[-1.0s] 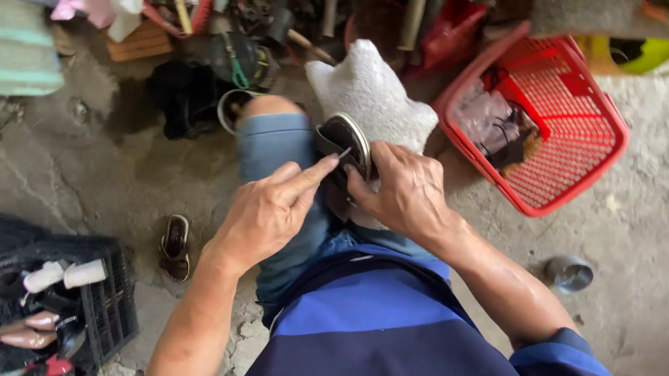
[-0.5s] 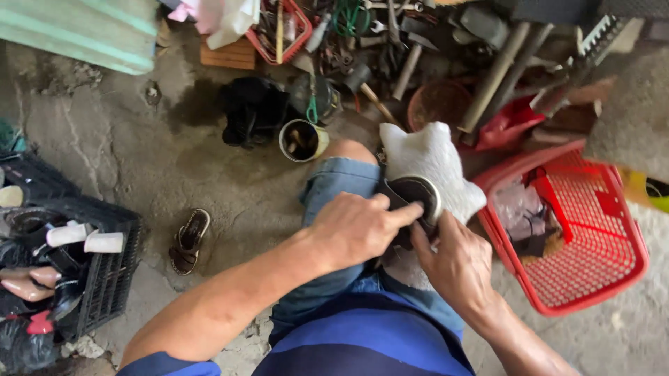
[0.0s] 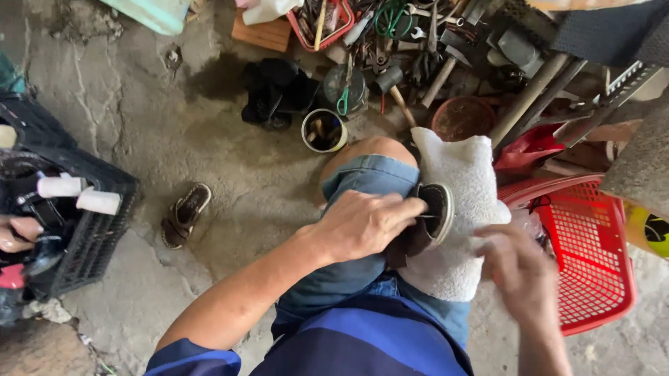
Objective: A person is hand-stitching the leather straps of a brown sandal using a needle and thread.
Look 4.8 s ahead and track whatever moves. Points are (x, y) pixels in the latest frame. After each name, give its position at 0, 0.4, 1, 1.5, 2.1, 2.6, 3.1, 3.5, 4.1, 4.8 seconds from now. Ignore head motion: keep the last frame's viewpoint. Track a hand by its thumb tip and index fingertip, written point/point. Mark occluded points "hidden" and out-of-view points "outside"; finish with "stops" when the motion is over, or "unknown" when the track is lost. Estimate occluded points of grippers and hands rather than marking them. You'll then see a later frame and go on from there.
brown leather sandal with white-edged sole: (426, 221) (423, 228) (406, 224) (414, 224) (419, 218) (409, 216) (413, 224) (411, 224) (411, 224) (428, 221)
thin metal stitching needle (awl): (424, 216) (420, 213) (412, 208) (407, 205) (408, 202) (398, 208) (388, 213) (389, 217) (408, 224) (429, 232)
left hand: (410, 218)/(419, 210) (424, 219)/(421, 215) (408, 204)/(403, 200) (413, 213)/(406, 204) (418, 214)/(397, 198) (354, 213)/(319, 207) (378, 204)/(357, 224) (377, 214)/(355, 226) (405, 222)/(403, 230) (414, 217)/(421, 219)
right hand: (489, 241)/(481, 236) (456, 225)/(464, 210) (428, 230)/(431, 208) (457, 246)/(450, 246) (439, 221)/(439, 207) (438, 218)/(430, 211) (520, 283)/(520, 285) (410, 220)/(410, 207) (423, 221)/(435, 191) (452, 226)/(451, 228)

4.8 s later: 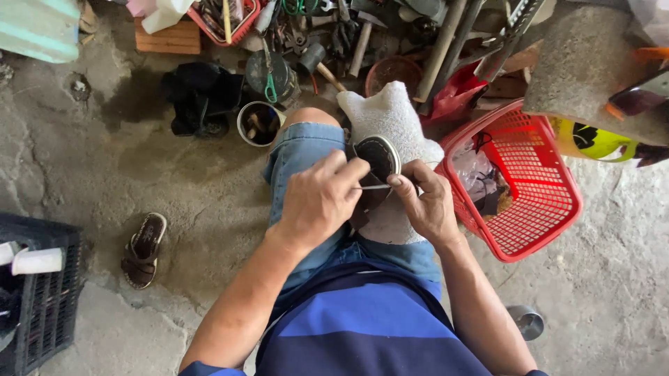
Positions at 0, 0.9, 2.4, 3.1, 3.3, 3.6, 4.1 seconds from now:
thin metal stitching needle (awl): (370, 187) (365, 185) (335, 189) (368, 178) (378, 175) (400, 181) (399, 180)
left hand: (354, 176)/(359, 176) (353, 203)/(354, 212) (355, 182)/(357, 177) (368, 190)/(371, 177) (362, 203)/(372, 185) (375, 207)/(391, 189) (373, 205)/(393, 188)
right hand: (393, 176)/(395, 180) (391, 179)/(393, 176) (366, 197)/(386, 163) (396, 190)/(408, 187) (404, 191)/(411, 188) stops

